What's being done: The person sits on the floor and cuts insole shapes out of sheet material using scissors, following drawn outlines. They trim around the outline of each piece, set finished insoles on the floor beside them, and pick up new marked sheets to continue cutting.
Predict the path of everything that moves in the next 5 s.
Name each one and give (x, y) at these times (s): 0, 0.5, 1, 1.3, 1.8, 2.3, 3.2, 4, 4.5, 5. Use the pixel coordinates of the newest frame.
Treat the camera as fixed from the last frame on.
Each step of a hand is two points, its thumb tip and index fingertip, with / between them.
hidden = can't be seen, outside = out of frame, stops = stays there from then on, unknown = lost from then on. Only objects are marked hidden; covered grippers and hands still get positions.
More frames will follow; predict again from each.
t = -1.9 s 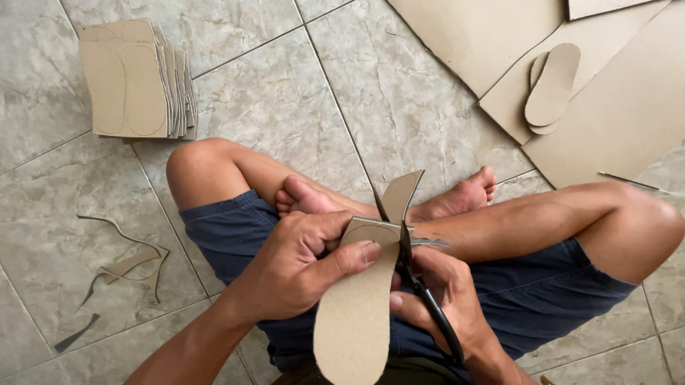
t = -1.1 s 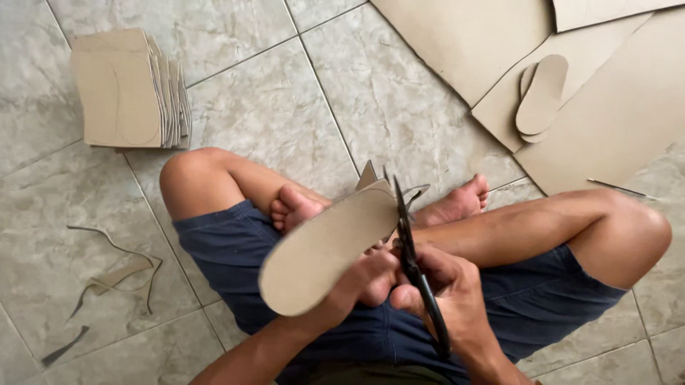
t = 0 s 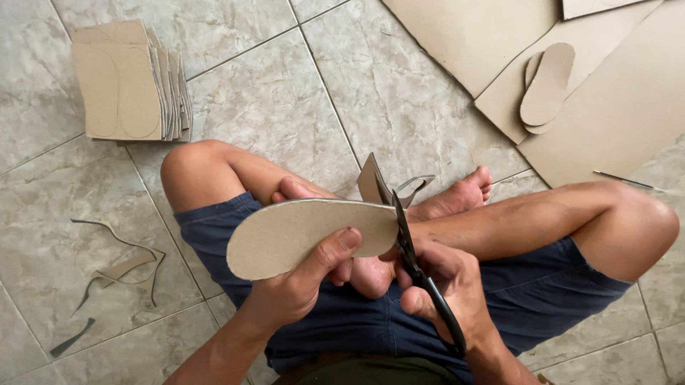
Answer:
black scissors: (412, 263) (410, 267) (404, 269) (402, 269) (443, 242) (431, 234) (441, 210) (657, 140) (409, 212) (418, 259)
tan insole with dark backing: (310, 235) (307, 226) (300, 208) (299, 206) (362, 224) (369, 198) (356, 199) (625, 80) (559, 84) (559, 84)
tan insole piece with dark backing: (372, 182) (371, 187) (375, 193) (373, 193) (407, 202) (407, 202) (407, 202) (405, 186) (363, 184) (357, 270)
left hand: (353, 232)/(354, 247) (347, 235)/(345, 243) (335, 229)/(326, 242) (331, 228)/(318, 240) (361, 208)/(365, 181) (356, 204)/(372, 180) (351, 205)/(360, 190) (377, 191)/(388, 181) (327, 161)/(331, 145) (365, 208)/(360, 225)
right hand: (408, 300)/(389, 259) (412, 310)/(383, 255) (409, 318)/(384, 275) (409, 319)/(393, 283) (415, 285)/(402, 259) (406, 253)/(401, 237) (424, 219)/(414, 229) (625, 132)/(620, 141) (403, 225)/(404, 242) (398, 261)/(392, 209)

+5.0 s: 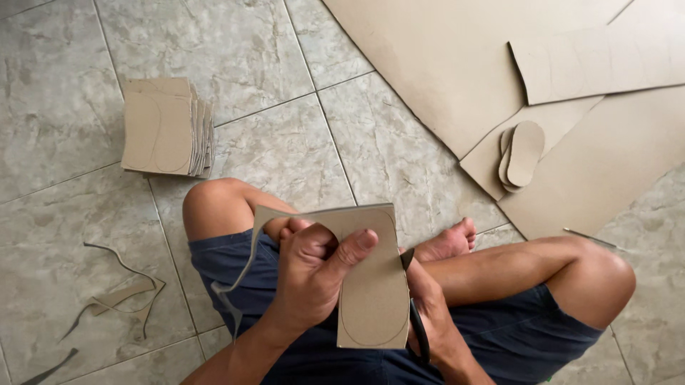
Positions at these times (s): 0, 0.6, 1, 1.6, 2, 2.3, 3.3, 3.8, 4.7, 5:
black scissors: (412, 294) (409, 297) (407, 297) (405, 295) (402, 296) (399, 291) (411, 282) (410, 284) (401, 294) (407, 296)
tan insole piece with dark backing: (370, 276) (384, 279) (381, 293) (362, 287) (350, 283) (333, 260) (354, 245) (351, 231) (348, 203) (361, 201)
long thin offcut strip: hidden hidden hidden hidden hidden hidden (371, 141) (394, 136) (477, 169) (513, 201)
left hand: (371, 239)/(364, 255) (369, 247)/(372, 257) (376, 260)/(380, 266) (371, 265)/(374, 276) (369, 270)/(366, 281) (356, 228)/(362, 234) (374, 247)/(372, 264) (369, 248)/(365, 268) (357, 248)/(343, 258) (349, 224)/(356, 237)
right hand: (394, 294)/(390, 248) (384, 303)/(386, 292) (386, 306)/(385, 282) (387, 318)/(389, 304) (386, 322)/(380, 295) (384, 321)/(383, 300) (408, 316)/(387, 271) (410, 317)/(392, 293) (404, 336)/(383, 303) (405, 327)/(389, 290)

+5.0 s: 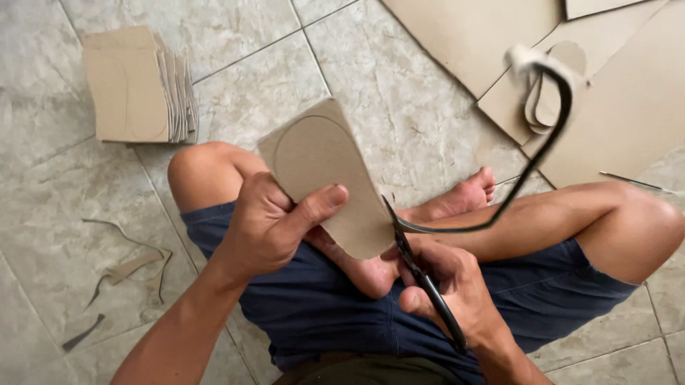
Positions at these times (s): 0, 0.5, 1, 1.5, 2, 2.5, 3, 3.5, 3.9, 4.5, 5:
black scissors: (411, 265) (411, 277) (425, 283) (426, 278) (415, 274) (409, 275) (409, 271) (414, 269) (407, 255) (414, 267) (407, 271)
tan insole piece with dark backing: (330, 180) (346, 205) (358, 221) (371, 242) (369, 270) (362, 288) (355, 295) (324, 263) (322, 241) (322, 242) (308, 236)
long thin offcut strip: (541, 155) (561, 187) (558, 201) (558, 257) (516, 255) (456, 212) (366, 207) (339, 172) (366, 157) (376, 155) (392, 170)
left hand: (337, 194)/(348, 207) (350, 215)/(350, 241) (354, 217)/(362, 226) (359, 226)/(365, 218) (360, 237)/(373, 235) (360, 251)/(375, 248) (362, 256)/(380, 253) (332, 199)/(329, 239) (354, 222)/(366, 220) (358, 230)/(366, 233) (352, 239)/(360, 240)
right hand: (407, 302)/(393, 256) (388, 294)/(389, 272) (390, 296)/(397, 277) (396, 291)/(408, 287) (380, 286)/(388, 277) (389, 290)/(389, 278) (388, 299)/(392, 283) (397, 299)/(394, 276) (395, 293)/(387, 257) (415, 306)/(394, 267) (402, 314)/(391, 282)

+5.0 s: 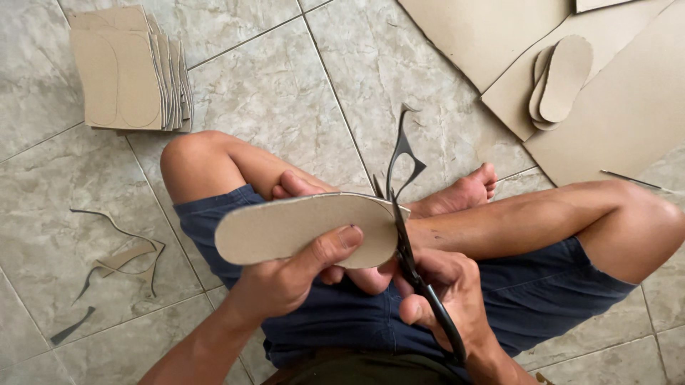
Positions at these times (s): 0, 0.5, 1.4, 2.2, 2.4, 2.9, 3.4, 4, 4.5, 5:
black scissors: (409, 267) (404, 267) (437, 257) (451, 220) (433, 235) (431, 257) (447, 260) outside (519, 154) (448, 169)
tan insole piece with dark backing: (308, 230) (305, 227) (332, 216) (363, 182) (363, 175) (334, 232) (341, 236) (621, 84) (566, 84) (566, 84)
long thin offcut strip: (402, 160) (413, 179) (418, 159) (418, 159) (418, 159) (418, 159) (418, 159) (418, 159) (433, 148) (113, 234)
left hand: (354, 233)/(362, 235) (344, 241)/(364, 236) (361, 212)/(363, 176) (355, 195)/(369, 178) (354, 202)/(362, 176) (337, 238)/(357, 255) (340, 243)/(359, 254) (417, 191)/(433, 156) (410, 156)/(415, 131) (132, 243)/(93, 231)
right hand: (405, 311)/(391, 278) (407, 326)/(397, 289) (418, 297)/(404, 270) (430, 235)/(419, 233) (423, 252)/(411, 251) (411, 317)/(441, 235) (429, 299)/(430, 252) (666, 153)/(628, 148) (493, 161)/(508, 158) (426, 189)/(424, 171)

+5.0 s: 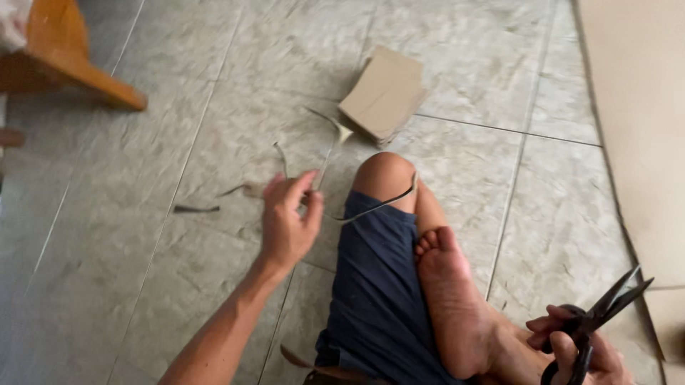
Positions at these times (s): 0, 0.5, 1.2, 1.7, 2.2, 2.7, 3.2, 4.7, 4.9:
black scissors: (586, 326) (491, 323) (523, 339) (534, 348) (531, 363) (510, 374) outside stops
long thin offcut strip: (323, 182) (300, 194) stops
tan sheet with two outlines: (380, 98) (380, 98) (396, 64) (537, 209) (544, 234) (526, 264) (516, 283) (513, 336) (506, 339)
left hand: (318, 194)/(309, 170) (371, 159)/(355, 125) (392, 81)/(381, 73) (548, 269)/(534, 287) (545, 289)/(515, 310) (534, 284)/(520, 298) (521, 306)/(506, 328) (539, 314)/(524, 325) (541, 320)/(531, 327)
right hand: (555, 327)/(554, 311) (463, 335)/(472, 311) (515, 339)/(485, 334) (531, 376)/(502, 325) (519, 384)/(502, 333) (484, 372)/(495, 362) (482, 368)/(492, 357) outside/(507, 376) outside/(503, 383)

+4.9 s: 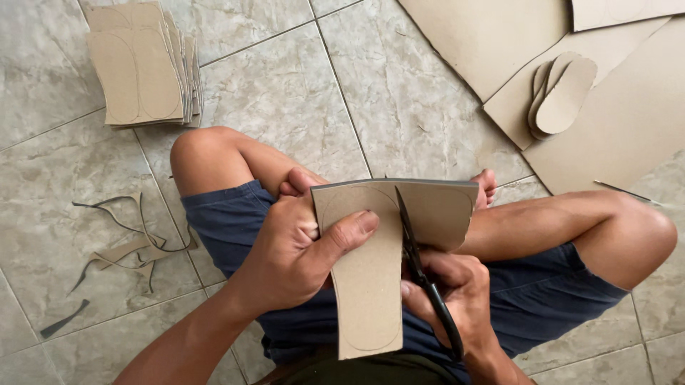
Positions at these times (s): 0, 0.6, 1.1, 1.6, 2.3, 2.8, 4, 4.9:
black scissors: (416, 269) (415, 270) (413, 280) (408, 261) (417, 265) (416, 270) (415, 281) (419, 290)
tan sheet with two outlines: (380, 246) (362, 262) (341, 286) (319, 233) (323, 241) (317, 229) (331, 202) (361, 234)
left hand: (371, 229)/(374, 235) (372, 242)/(372, 246) (369, 257)/(368, 263) (375, 244)/(377, 217) (367, 232)/(383, 231) (363, 232)/(375, 241) (341, 218)/(352, 224) (360, 249)/(362, 254)
right hand: (400, 283)/(409, 273) (395, 292)/(403, 278) (392, 304)/(405, 283) (390, 296)/(392, 266) (410, 303)/(398, 264) (411, 306)/(391, 264) (404, 326)/(396, 285) (392, 297)/(391, 256)

